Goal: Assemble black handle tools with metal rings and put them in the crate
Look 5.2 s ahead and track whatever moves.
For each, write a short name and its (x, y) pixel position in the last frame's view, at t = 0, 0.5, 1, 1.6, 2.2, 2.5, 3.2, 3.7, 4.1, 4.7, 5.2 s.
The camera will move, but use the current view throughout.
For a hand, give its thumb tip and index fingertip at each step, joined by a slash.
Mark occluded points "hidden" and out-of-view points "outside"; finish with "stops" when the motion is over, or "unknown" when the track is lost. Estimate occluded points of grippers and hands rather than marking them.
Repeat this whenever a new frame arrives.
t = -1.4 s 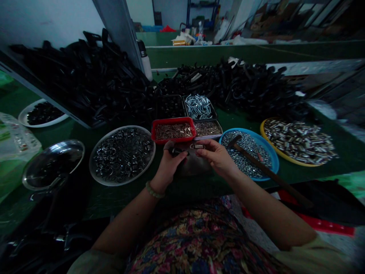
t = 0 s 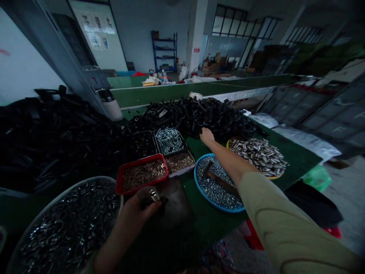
wooden-handled hammer: (227, 186) (227, 186) (227, 186) (227, 186) (227, 186) (227, 186) (227, 186) (227, 186) (227, 186) (233, 194) (201, 215)
black tool body with metal fitting: (151, 199) (146, 197) (154, 209) (160, 216) (155, 214) (161, 214) (161, 214) (161, 214) (161, 216) (166, 212) (165, 212)
black lever handle: (203, 129) (202, 138) (189, 192) (198, 235) (178, 203) (178, 203) (179, 204) (176, 202) (175, 202) hidden hidden
small metal sleeve: (154, 195) (146, 189) (153, 199) hidden hidden hidden hidden hidden hidden hidden hidden
left hand: (159, 202)/(157, 199) (148, 194)/(151, 188) (157, 206)/(159, 197) (168, 222)/(172, 212) (157, 225)/(165, 210) (142, 174)/(146, 169) (136, 170)/(141, 166) (137, 183)/(138, 174) (153, 204)/(154, 193) (161, 208)/(168, 201) (159, 222)/(164, 204)
right hand: (199, 134)/(201, 131) (199, 140)/(198, 140) (189, 190)/(181, 186) (162, 207)/(169, 220) (156, 172)/(158, 170) (155, 171)/(153, 169) (172, 192)/(174, 196) (170, 195)/(176, 194) (170, 195)/(177, 196) (214, 182)/(216, 177) (184, 201)/(179, 192)

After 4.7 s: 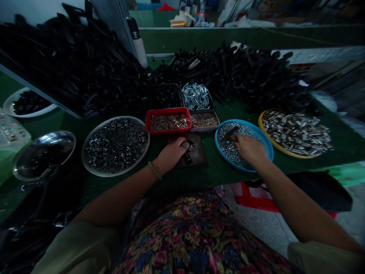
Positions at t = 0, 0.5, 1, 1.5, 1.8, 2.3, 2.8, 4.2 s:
wooden-handled hammer: (254, 157) (224, 160) (247, 159) (251, 159) (253, 159) (257, 160) (257, 160) (227, 151)
black tool body with metal fitting: (186, 155) (184, 155) (184, 154) (186, 149) stops
left hand: (183, 150)/(189, 147) (180, 159)/(186, 148) (177, 159)/(185, 149) (184, 150)/(179, 151) (203, 116)/(203, 118) (201, 113)/(205, 110) (186, 146)/(187, 147) (186, 157)/(189, 151)
right hand: (236, 144)/(239, 141) (205, 149)/(201, 143) (228, 145)/(228, 136) (205, 121)/(206, 120) (211, 119)/(207, 118) (197, 138)/(194, 136) (194, 139)/(192, 140) (210, 145)/(204, 135)

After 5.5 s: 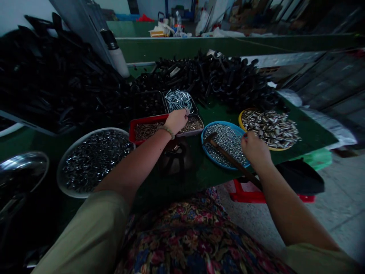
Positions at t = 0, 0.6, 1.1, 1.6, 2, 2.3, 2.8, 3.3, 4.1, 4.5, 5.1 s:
left hand: (185, 117)/(187, 116) (171, 157)/(176, 152) (171, 157)/(175, 153) (176, 155)/(177, 152) (176, 158)/(177, 155) (176, 156)/(178, 153) (177, 153)/(176, 153) stops
right hand: (242, 138)/(243, 136) (183, 145)/(184, 146) (185, 133)/(187, 138) (221, 141)/(221, 133) (219, 151)/(222, 146) (219, 150)/(220, 145) (219, 150)/(219, 145) (219, 151)/(219, 145) (225, 128)/(224, 126) (194, 139)/(194, 141) (192, 140)/(194, 145)

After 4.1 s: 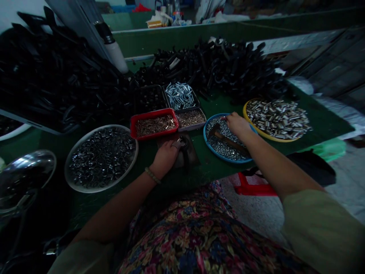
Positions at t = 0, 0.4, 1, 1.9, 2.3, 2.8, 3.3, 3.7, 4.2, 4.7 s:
right hand: (229, 120)/(228, 119) (196, 132)/(196, 134) (194, 134)/(196, 139) (223, 137)/(222, 131) (223, 137)/(221, 134) (223, 137)/(221, 136) (217, 138)/(214, 134) (180, 146)/(181, 147) (185, 139)/(184, 141) (197, 141)/(193, 138)

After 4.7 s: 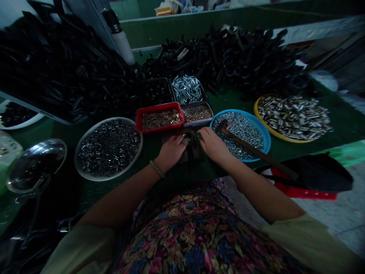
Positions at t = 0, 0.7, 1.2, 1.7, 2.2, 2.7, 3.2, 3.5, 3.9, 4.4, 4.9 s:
wooden-handled hammer: (252, 149) (222, 155) (235, 150) (236, 146) (236, 146) (236, 146) hidden hidden hidden hidden hidden
black tool body with metal fitting: (182, 141) (178, 145) (165, 149) (162, 151) (159, 155) (182, 159) (173, 189) outside (1, 211) outside hidden
black lever handle: (190, 150) (190, 152) (192, 151) (194, 153) (197, 156) (201, 156) (195, 152) (84, 179) (68, 185) (64, 215) outside
stack of black handle tools: (39, 198) (39, 198) (39, 198) (39, 198) (39, 198) (39, 198) (39, 198) (39, 198) (39, 211) (21, 245) outside
left hand: (183, 147)/(185, 143) (174, 164)/(177, 153) (126, 162)/(128, 150) (68, 149)/(66, 146) (62, 136)/(69, 136) (165, 151)/(165, 145) (175, 174)/(177, 168) (28, 227)/(40, 202) (15, 211)/(28, 212) outside/(14, 244) outside
right hand: (202, 137)/(199, 134) (204, 151)/(197, 138) (216, 149)/(214, 137) unknown

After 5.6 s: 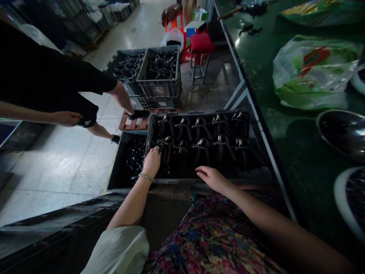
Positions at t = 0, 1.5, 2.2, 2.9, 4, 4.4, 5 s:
black tool body with metal fitting: (163, 148) (173, 141) stops
stack of black handle tools: (165, 152) (174, 145) stops
left hand: (160, 153)/(159, 149) (166, 126)/(159, 119) (169, 177)/(170, 180) (201, 133)/(199, 120) (177, 131)/(178, 122) (164, 177)/(171, 169) (220, 124)/(216, 115)
right hand: (197, 173)/(194, 171) (200, 158)/(195, 152) (226, 161)/(226, 160) (224, 160)/(217, 153) (228, 171)/(221, 164) (248, 153)/(247, 148) (253, 157)/(253, 154)

